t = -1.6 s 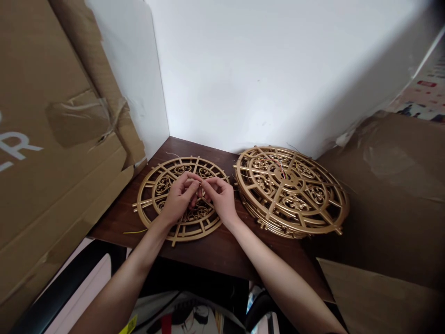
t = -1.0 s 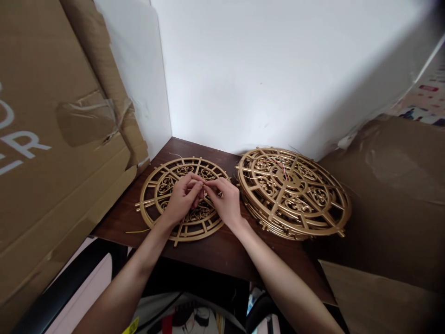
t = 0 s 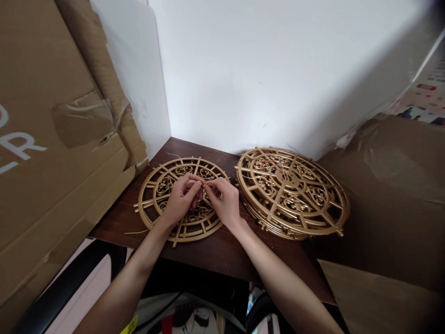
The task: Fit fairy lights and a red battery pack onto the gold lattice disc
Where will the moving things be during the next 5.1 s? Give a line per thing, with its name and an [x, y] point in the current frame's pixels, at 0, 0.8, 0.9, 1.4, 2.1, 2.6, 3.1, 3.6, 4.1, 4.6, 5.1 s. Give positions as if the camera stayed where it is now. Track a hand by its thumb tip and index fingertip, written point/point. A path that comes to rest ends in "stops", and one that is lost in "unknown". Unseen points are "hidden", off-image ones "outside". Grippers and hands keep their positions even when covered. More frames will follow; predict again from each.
red battery pack: [195, 200] [195, 200] [196, 201] [195, 201] [188, 202] [185, 202] [185, 199] [181, 200] [182, 198] [184, 200] [185, 199]
left hand: [203, 182]/[202, 184] [203, 183]/[204, 184] [203, 183]/[204, 184] [203, 183]/[204, 183] [199, 181]/[198, 181] [196, 179]/[194, 178] [193, 179]/[191, 176] [188, 175]/[186, 176] stops
right hand: [206, 187]/[202, 187] [205, 186]/[202, 186] [206, 185]/[202, 186] [206, 185]/[202, 186] [213, 181]/[205, 184] [207, 187]/[207, 179] [210, 200]/[219, 191] [206, 187]/[198, 185] [179, 227]/[182, 235] [179, 225]/[184, 231] [184, 219]/[194, 228]

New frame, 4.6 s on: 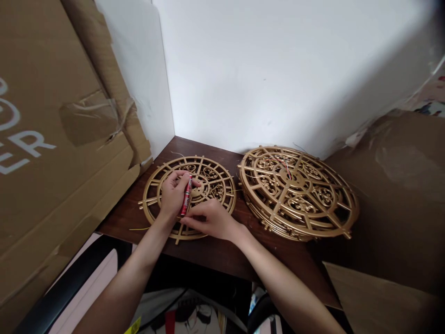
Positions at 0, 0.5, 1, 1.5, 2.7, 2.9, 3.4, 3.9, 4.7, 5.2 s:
right hand: [181, 222]/[186, 227] [186, 216]/[197, 225] [186, 216]/[197, 225] [184, 218]/[193, 223] [216, 196]/[204, 201] [217, 187]/[208, 189] [207, 191]/[201, 184] [210, 184]/[202, 181] [211, 185]/[206, 182] [218, 176]/[216, 179]

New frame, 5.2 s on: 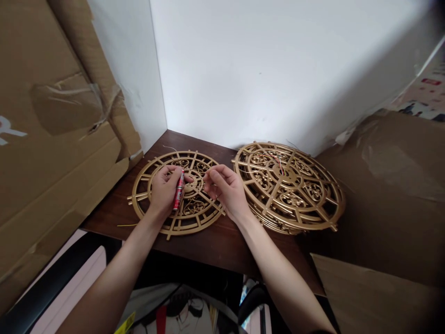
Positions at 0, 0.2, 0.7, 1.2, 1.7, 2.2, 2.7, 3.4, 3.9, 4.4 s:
red battery pack: [179, 192] [179, 191] [179, 192] [179, 191] [178, 193] [179, 193] [180, 192] [181, 195] [180, 193] [173, 179]
left hand: [185, 168]/[182, 171] [185, 168]/[182, 171] [185, 168]/[182, 171] [185, 168]/[182, 171] [185, 168]/[181, 171] [187, 169]/[183, 172] [184, 168]/[181, 171] [193, 172]/[190, 172] [187, 169]/[192, 166] [183, 172]/[185, 167]
right hand: [211, 171]/[209, 174] [211, 172]/[211, 174] [180, 212]/[185, 212] [178, 214]/[183, 216] [179, 212]/[182, 216] [179, 210]/[184, 215] [179, 210]/[186, 213] [200, 181]/[198, 183] [211, 171]/[206, 176] [209, 179]/[203, 184]

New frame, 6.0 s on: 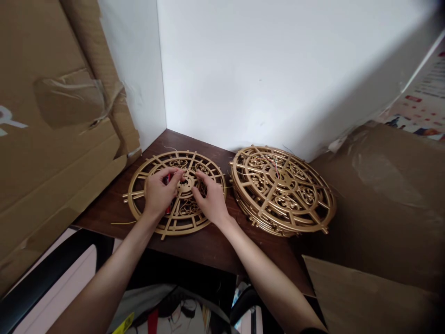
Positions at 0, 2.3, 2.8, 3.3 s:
right hand: [195, 188]/[193, 173] [189, 192]/[180, 188] stops

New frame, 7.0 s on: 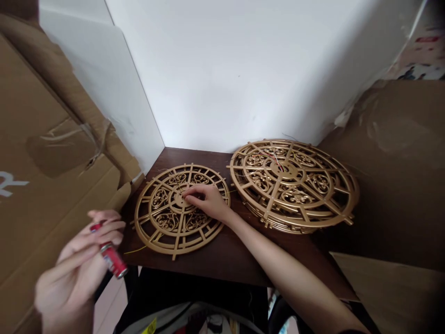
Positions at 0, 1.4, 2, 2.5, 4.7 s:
red battery pack: hidden [178, 197] [178, 198] [182, 200] [176, 209]
right hand: [186, 198]/[182, 199] [190, 194]/[190, 193] [187, 198]/[185, 195] stops

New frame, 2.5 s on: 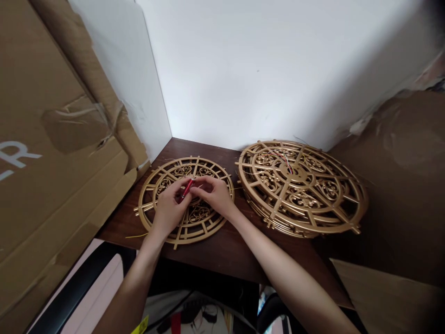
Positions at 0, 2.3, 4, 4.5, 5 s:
red battery pack: [186, 190] [181, 198] stops
left hand: [193, 191]/[194, 179] [174, 186]/[176, 179] unknown

